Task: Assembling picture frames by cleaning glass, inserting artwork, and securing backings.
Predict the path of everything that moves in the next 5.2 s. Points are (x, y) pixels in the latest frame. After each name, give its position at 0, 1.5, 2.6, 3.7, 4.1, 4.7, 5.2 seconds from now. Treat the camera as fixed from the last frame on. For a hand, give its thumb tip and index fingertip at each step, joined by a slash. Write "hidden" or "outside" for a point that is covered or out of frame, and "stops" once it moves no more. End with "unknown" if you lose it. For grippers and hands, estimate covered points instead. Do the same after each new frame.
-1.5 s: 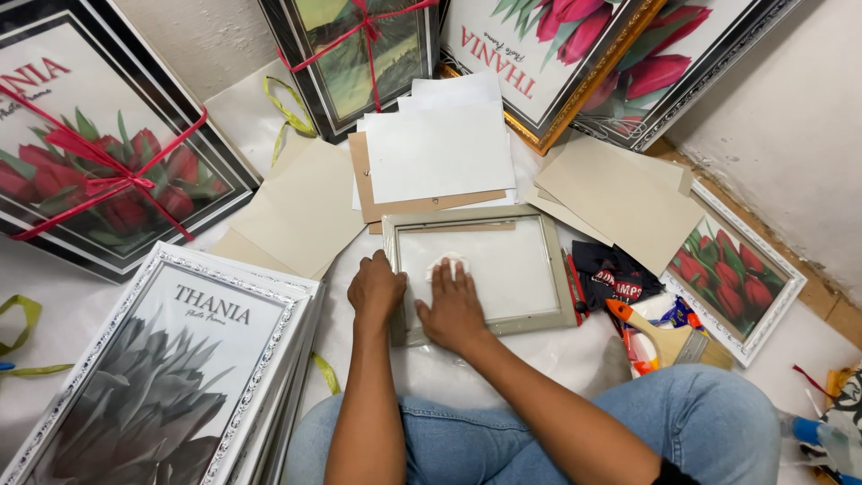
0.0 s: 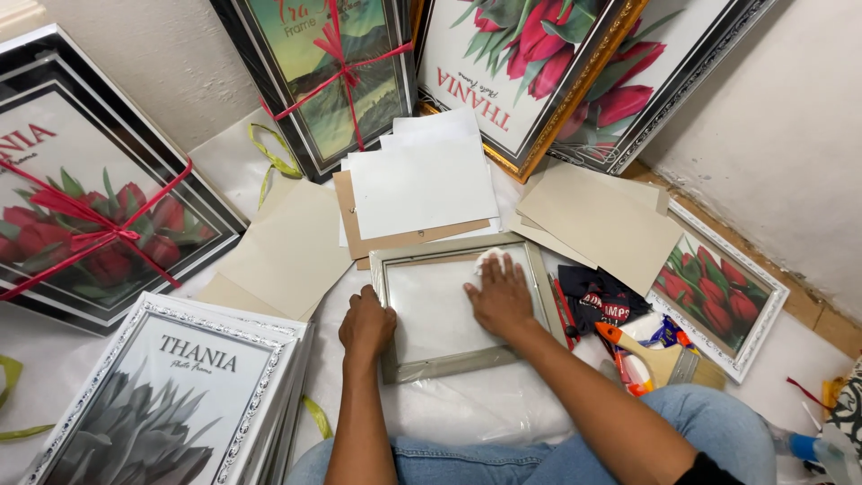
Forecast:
crumpled white tissue: (492, 263) (461, 307) hidden (452, 334) (455, 330) (426, 330) (510, 320)
small silver picture frame with glass: (465, 306) (468, 308) (464, 307) (477, 305) (502, 328) (487, 309) (486, 306)
left hand: (385, 310)/(375, 302) (385, 314)/(371, 297) (403, 300)/(378, 276) (478, 361)/(437, 333) (496, 348)/(442, 326) (469, 345)/(412, 343) (568, 365)/(522, 322)
right hand: (466, 284)/(486, 264) (432, 329)/(456, 305) (511, 312)/(501, 302) (522, 297)/(501, 282) (543, 311)/(522, 290) (524, 279)/(519, 261) (516, 283)/(511, 263)

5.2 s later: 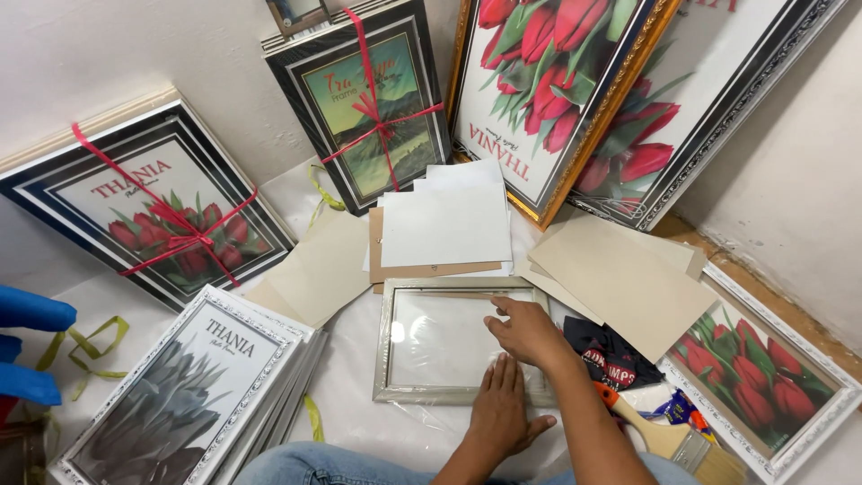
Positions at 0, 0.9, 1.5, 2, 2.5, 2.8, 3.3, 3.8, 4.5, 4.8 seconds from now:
crumpled white tissue: (501, 361) (518, 370) (411, 347) (489, 347) (452, 323) (511, 330) (403, 310) (493, 304) (409, 300) (490, 317)
small silver picture frame with glass: (465, 341) (468, 345) (467, 342) (464, 340) (471, 338) (471, 340) (461, 340) (458, 339) stops
left hand: (553, 416)/(514, 365) (568, 425)/(525, 370) (466, 363)/(411, 345) (533, 386)/(489, 343) (504, 346)/(453, 322) (562, 379)/(520, 333) (447, 319)/(403, 310) (525, 348)/(502, 309) (450, 317)/(409, 301) (528, 352)/(495, 320)
right hand: (492, 322)/(497, 305) (506, 305)/(510, 293) (517, 297)/(519, 288) (536, 283)/(530, 279) (529, 280)/(523, 277) (535, 282)/(528, 277) (508, 320)/(511, 315) (522, 331)/(527, 340) (525, 319)/(523, 329) (529, 312)/(525, 308)

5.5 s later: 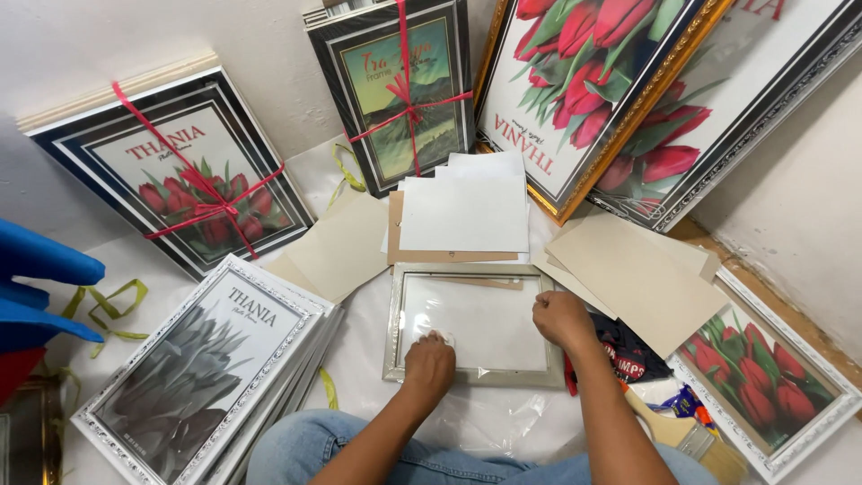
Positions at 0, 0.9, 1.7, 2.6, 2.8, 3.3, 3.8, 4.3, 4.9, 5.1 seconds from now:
crumpled white tissue: (438, 338) (424, 292) (435, 309) (490, 313) (498, 290) (511, 311) (523, 331) hidden hidden hidden
left hand: (443, 354)/(435, 340) (441, 325)/(422, 292) (469, 340)/(435, 305) (525, 361)/(493, 314) (525, 329)/(505, 294) (567, 371)/(552, 345) (553, 363)/(539, 338) (534, 357)/(531, 350) (367, 312)/(368, 314) (362, 310)/(363, 314)
right hand: (541, 307)/(540, 306) (519, 319)/(511, 309) (510, 321)/(506, 311) (524, 316)/(525, 308) (527, 313)/(530, 306) (532, 306)/(533, 300) (537, 296)/(533, 291) (539, 289)/(532, 291) (522, 301)/(521, 296) (519, 317)/(523, 310)

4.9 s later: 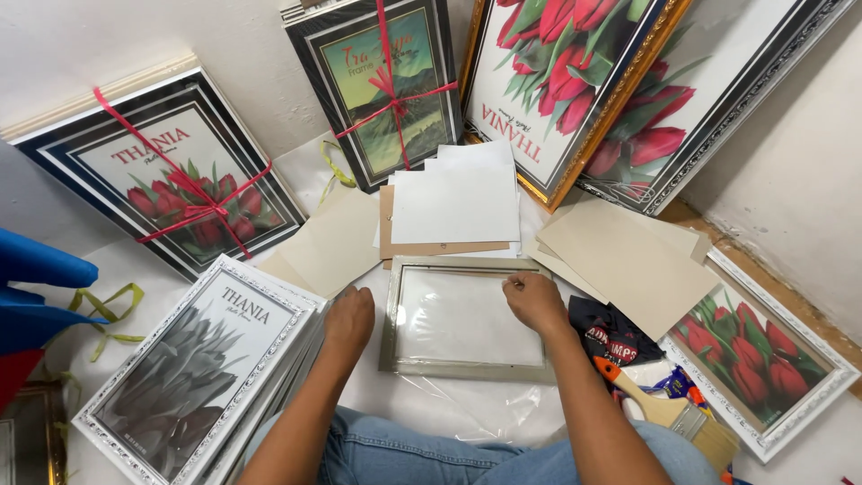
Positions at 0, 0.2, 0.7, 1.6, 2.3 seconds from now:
crumpled white tissue: hidden hidden (359, 288) (353, 313) (353, 313)
left hand: (358, 305)/(359, 308) (353, 304)/(354, 308) (377, 311)/(361, 290) (442, 266)/(441, 250) (462, 244)/(457, 239)
right hand: (509, 288)/(509, 283) (508, 303)/(512, 297) (504, 309)/(510, 302) (483, 330)/(489, 314) (481, 329)/(487, 312)

